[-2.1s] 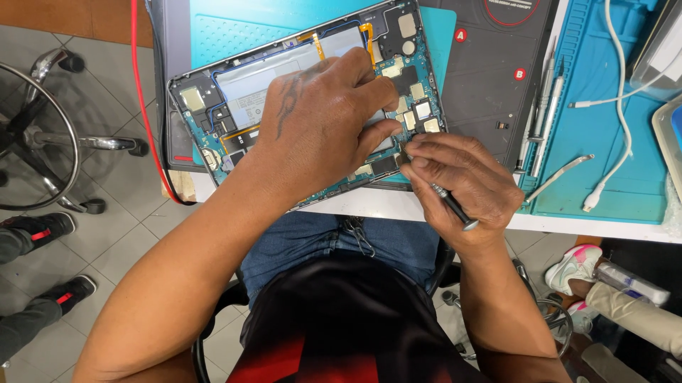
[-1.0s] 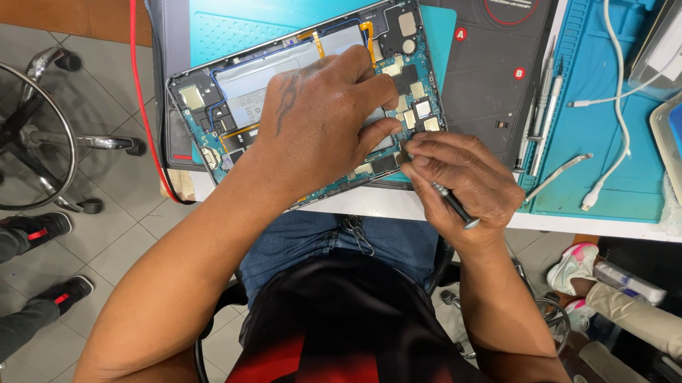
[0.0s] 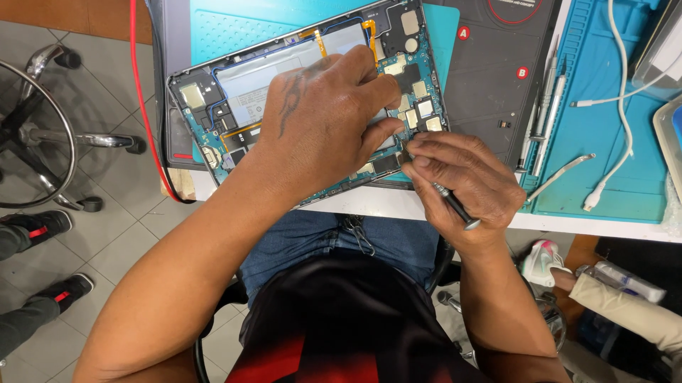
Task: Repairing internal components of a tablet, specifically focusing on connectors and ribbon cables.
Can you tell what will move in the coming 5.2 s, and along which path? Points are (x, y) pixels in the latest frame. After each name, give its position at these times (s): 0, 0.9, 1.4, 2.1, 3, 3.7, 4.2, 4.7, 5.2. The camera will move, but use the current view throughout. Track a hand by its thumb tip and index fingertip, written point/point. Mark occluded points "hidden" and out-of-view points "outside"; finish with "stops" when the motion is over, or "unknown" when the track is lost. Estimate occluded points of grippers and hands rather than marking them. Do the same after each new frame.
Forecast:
opened tablet with exposed circuit board: (309, 107) (309, 108) (310, 108) (317, 108) (319, 108) (316, 113) (328, 115) (328, 115) (319, 115)
silver and black precision screwdriver: (444, 193) (445, 192) (445, 194) (468, 188) (442, 198) (491, 159) (499, 159) (503, 159) (461, 173)
left hand: (398, 127)/(384, 103) (398, 123)/(383, 101) (386, 101)/(380, 108) (378, 150)/(384, 124) (392, 155)/(387, 118) (392, 97)/(380, 109) (390, 93)/(372, 108) (393, 92)/(383, 108) (399, 98)/(380, 113)
right hand: (402, 164)/(414, 164) (402, 164)/(414, 164) (401, 167)/(415, 165) (432, 161)/(450, 161) (405, 165)/(419, 164) (441, 158)/(464, 144) (451, 156)/(473, 145) (455, 158)/(474, 145) (416, 166)/(439, 155)

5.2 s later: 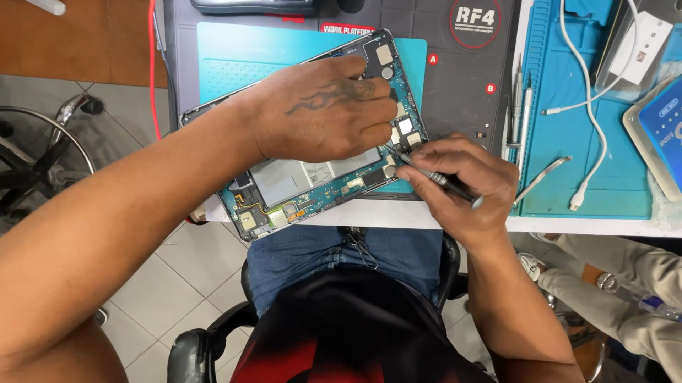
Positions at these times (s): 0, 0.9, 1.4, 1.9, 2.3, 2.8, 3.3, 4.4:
silver and black precision screwdriver: (435, 177) (441, 130) (443, 132) (446, 131) (446, 138) (447, 132) (446, 131) (394, 204)
left hand: (375, 115)/(360, 129) (371, 119)/(366, 126) (374, 124)/(370, 127) (380, 126)/(382, 122) (377, 123)/(376, 123) (377, 117)/(374, 123) (381, 123)/(380, 133) (382, 117)/(362, 124)
right hand: (395, 173)/(414, 162) (400, 144)/(418, 130) (401, 144)/(422, 134) (406, 144)/(424, 132) (405, 150)/(424, 137) (405, 146)/(424, 136) (404, 145)/(423, 137) (379, 181)/(391, 194)

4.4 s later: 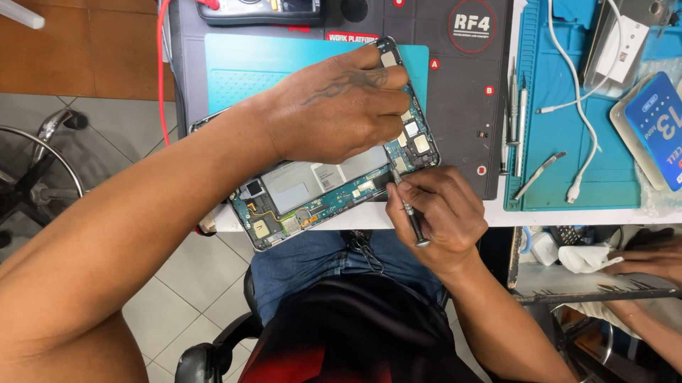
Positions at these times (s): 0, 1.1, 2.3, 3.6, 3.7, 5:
silver and black precision screwdriver: (406, 204) (400, 204) (503, 234) (459, 156) (463, 159) (480, 180)
left hand: (388, 121)/(368, 129) (380, 123)/(379, 133) (369, 183)/(378, 138) (319, 242)/(276, 106) (313, 244)/(279, 106) (346, 134)/(355, 85)
right hand: (390, 183)/(403, 195) (388, 179)/(400, 196) (504, 238)/(489, 210) (423, 150)/(441, 121) (426, 156)/(445, 128) (466, 177)/(460, 153)

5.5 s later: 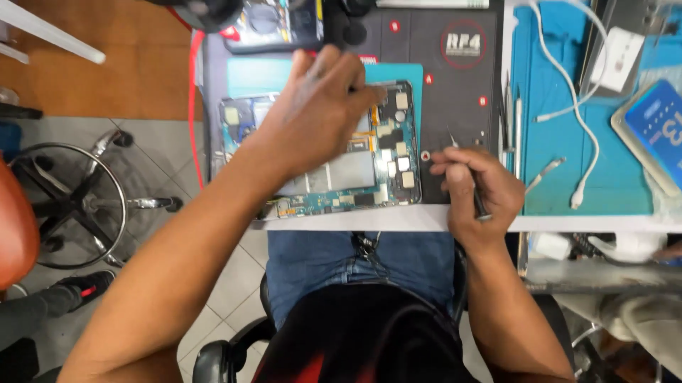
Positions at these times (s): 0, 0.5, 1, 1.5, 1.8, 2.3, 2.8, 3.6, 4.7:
silver and black precision screwdriver: (470, 181) (457, 178) (442, 182) (410, 160) (406, 157) (406, 156) (405, 158) (424, 156) (405, 153)
left hand: (359, 101)/(379, 89) (385, 112)/(387, 99) (375, 108)/(385, 98) (382, 103)/(375, 97) (383, 96)/(374, 94) (382, 95)/(373, 94) (376, 103)/(376, 101) (352, 94)/(374, 107) (350, 96)/(370, 109)
right hand: (455, 170)/(447, 152) (438, 168)/(436, 156) (429, 176)/(442, 166) (394, 151)/(400, 147) (390, 149)/(396, 147) (386, 146)/(395, 146) (384, 149)/(393, 149) (404, 141)/(412, 141) (386, 145)/(392, 141)

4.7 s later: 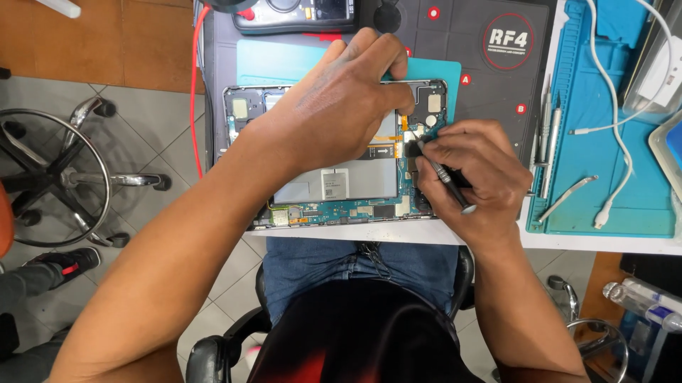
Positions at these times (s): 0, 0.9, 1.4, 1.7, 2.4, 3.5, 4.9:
left hand: (379, 97)/(400, 112) (404, 110)/(416, 94) (365, 104)/(399, 110) (383, 102)/(420, 91) (385, 118)/(394, 122) (375, 123)/(396, 122) (408, 114)/(392, 115)

